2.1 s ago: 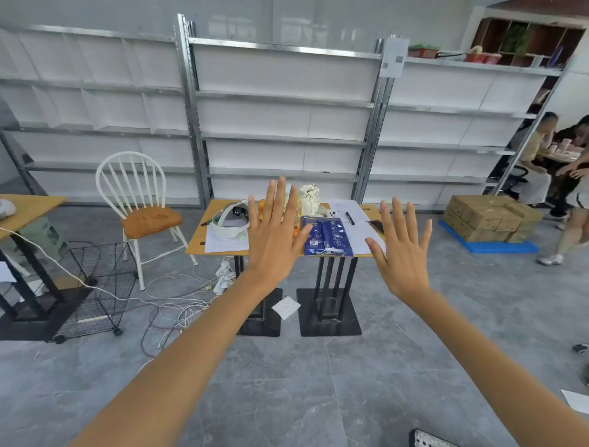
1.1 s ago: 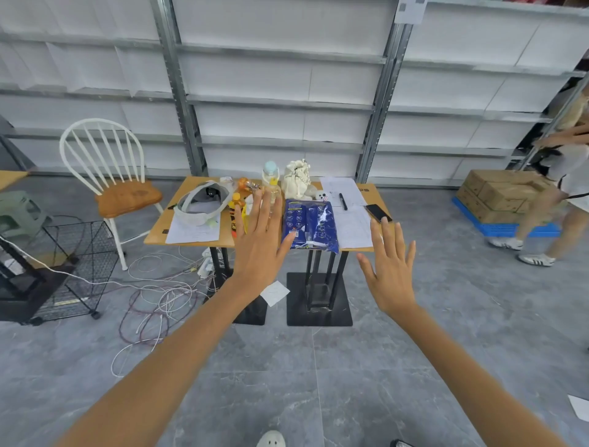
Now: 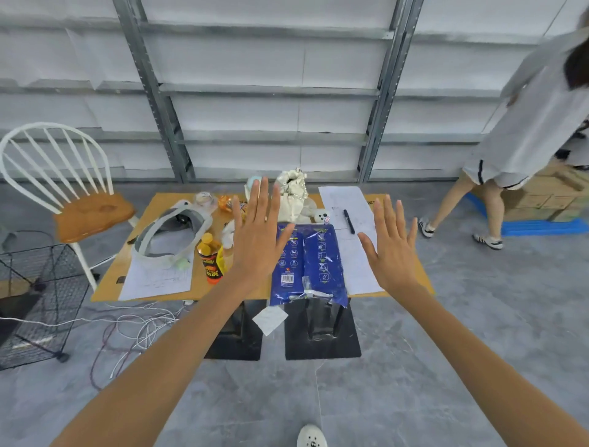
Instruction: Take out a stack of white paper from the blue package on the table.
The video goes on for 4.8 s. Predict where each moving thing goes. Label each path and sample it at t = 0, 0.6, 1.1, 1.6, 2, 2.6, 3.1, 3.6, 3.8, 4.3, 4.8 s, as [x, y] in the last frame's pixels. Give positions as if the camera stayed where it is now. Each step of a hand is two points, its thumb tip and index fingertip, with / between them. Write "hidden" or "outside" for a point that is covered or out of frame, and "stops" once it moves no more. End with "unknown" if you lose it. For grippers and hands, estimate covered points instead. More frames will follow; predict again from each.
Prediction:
blue paper package: [309, 264] [309, 264] [309, 264] [307, 260] [307, 256] [306, 257] [305, 253] [307, 244] [305, 243] [307, 243] [307, 237]
left hand: [291, 219]/[273, 185] [293, 210]/[280, 190] [295, 248]/[290, 231] [303, 276]/[303, 279] [299, 289]/[301, 291] [279, 340]/[288, 336] [288, 303]/[281, 279] [264, 276]/[256, 269] [268, 287]/[276, 276] [288, 304]/[291, 286] [294, 293]/[292, 283]
right hand: [362, 232]/[379, 202] [345, 221]/[354, 203] [331, 260]/[338, 248] [331, 287]/[333, 274] [331, 289]/[333, 274] [327, 294]/[332, 275] [355, 283]/[355, 293] [332, 276]/[329, 272] [328, 291]/[323, 278] stops

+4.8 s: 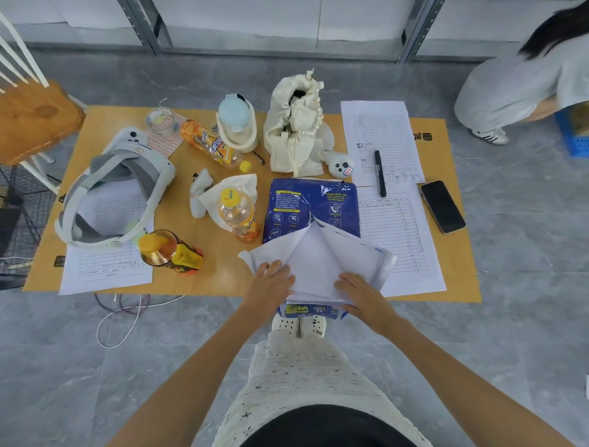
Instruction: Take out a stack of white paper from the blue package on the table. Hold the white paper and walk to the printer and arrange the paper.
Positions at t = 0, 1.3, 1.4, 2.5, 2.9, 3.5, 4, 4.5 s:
blue paper package: [313, 230] [323, 292] [323, 292] [323, 292] [323, 292] [323, 292] [323, 292] hidden
stack of white paper: [315, 272] [343, 285] [346, 272] [364, 133] [340, 125] [219, 195] hidden hidden
left hand: [288, 307]/[286, 291] [280, 234]/[280, 233] [284, 197]/[279, 201] [305, 139]/[306, 134] [290, 127]/[292, 122] [171, 180]/[170, 177] outside unknown
right hand: [343, 303]/[336, 282] [365, 262]/[361, 250] [364, 246]/[361, 239] [387, 135]/[381, 131] [376, 125]/[371, 121] [267, 140]/[256, 137] outside unknown

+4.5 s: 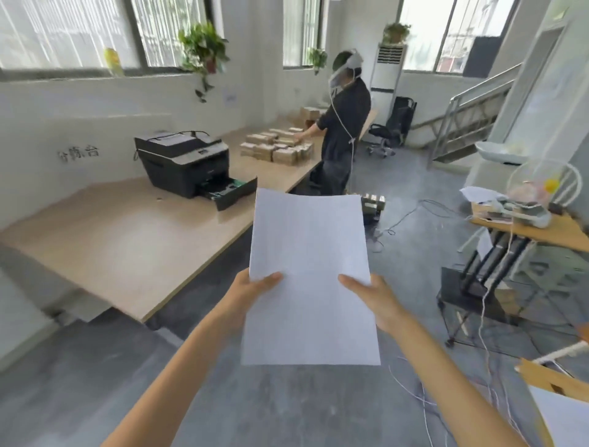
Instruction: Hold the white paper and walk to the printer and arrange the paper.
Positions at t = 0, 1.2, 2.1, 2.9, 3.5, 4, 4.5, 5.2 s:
stack of white paper: [310, 277] [195, 205] [136, 166] [115, 177] [126, 204] [100, 190] [113, 181] [119, 187]
left hand: [282, 275]/[285, 275] [172, 203]/[172, 205] [121, 171]/[127, 177] [102, 185]/[106, 191] [119, 218]/[120, 216] [97, 198]/[92, 196] [81, 186]/[79, 187] [94, 202]/[95, 200]
right hand: [338, 277]/[335, 274] [210, 198]/[206, 199] [144, 156]/[146, 160] [123, 169]/[119, 164] [134, 198]/[131, 197] [138, 183]/[137, 188] [137, 177]/[133, 175] [137, 175]/[132, 176]

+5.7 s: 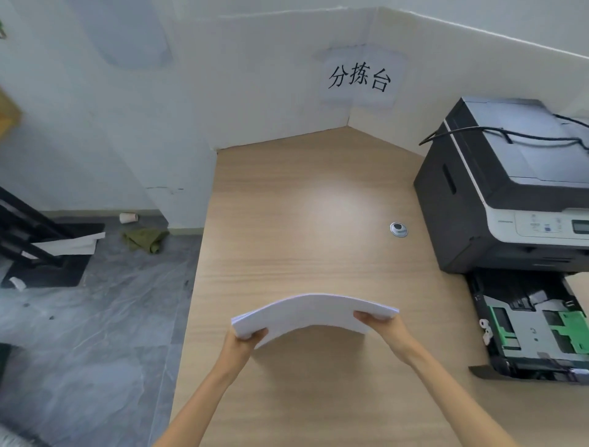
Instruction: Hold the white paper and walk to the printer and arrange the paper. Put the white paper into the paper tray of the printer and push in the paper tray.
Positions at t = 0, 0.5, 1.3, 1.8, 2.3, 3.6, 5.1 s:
stack of white paper: [313, 312] [314, 307] [306, 291] [326, 327] [376, 343] outside [571, 336]
left hand: [264, 331]/[266, 323] [265, 302]/[265, 299] [254, 314]/[262, 299] [249, 313]/[270, 311] [311, 320]/[323, 320] outside [535, 327]/[552, 338]
right hand: [357, 315]/[354, 310] [363, 296]/[359, 288] [375, 309]/[364, 292] [393, 327]/[379, 321] [445, 366]/[431, 356] outside outside

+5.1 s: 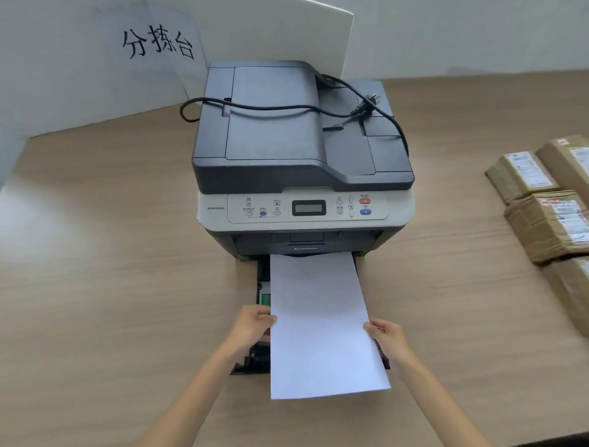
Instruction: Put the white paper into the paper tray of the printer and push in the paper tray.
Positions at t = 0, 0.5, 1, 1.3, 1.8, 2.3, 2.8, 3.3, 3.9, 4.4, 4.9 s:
stack of white paper: [321, 323] [313, 307] [312, 304] [315, 305] [312, 300] stops
left hand: [273, 317]/[278, 330] [268, 295]/[271, 295] [266, 292]/[273, 294] [269, 288]/[272, 283] [268, 283]/[269, 291] [265, 285]/[271, 272] [262, 299]/[265, 269] [242, 335]/[253, 312] [242, 345]/[254, 309] [249, 331]/[258, 308] [249, 323]/[256, 325]
right hand: [366, 326]/[357, 329] [354, 304]/[354, 300] [351, 297]/[354, 293] [356, 297]/[358, 294] [352, 291]/[353, 288] [348, 289]/[351, 285] [359, 287]/[355, 275] [369, 322]/[361, 312] [363, 325]/[363, 311] [363, 328]/[363, 314] [360, 330]/[366, 327]

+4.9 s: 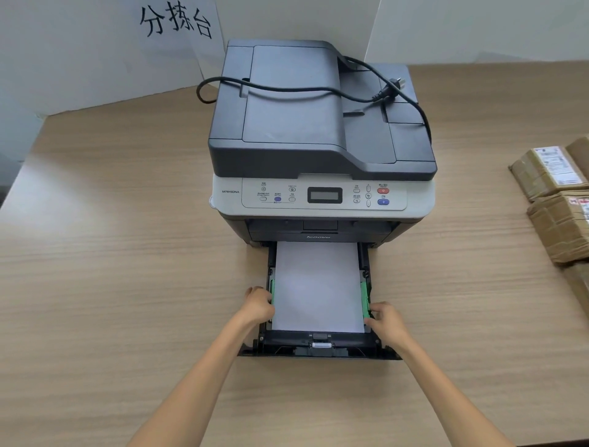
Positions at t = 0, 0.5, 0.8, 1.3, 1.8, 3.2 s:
stack of white paper: [318, 286] [318, 286] [318, 286] [318, 279] [318, 258] hidden
black printer paper tray: [318, 338] [318, 338] [319, 340] [319, 327] [319, 279] [314, 240]
left hand: [259, 308]/[266, 310] [239, 312]/[253, 304] [235, 333]/[234, 340] [232, 329]/[236, 330] [237, 275]/[235, 281] [247, 262]/[241, 237]
right hand: [369, 321]/[375, 319] [378, 324]/[377, 313] [392, 338]/[396, 351] [398, 337]/[398, 345] [387, 291]/[395, 280] [382, 259]/[388, 235]

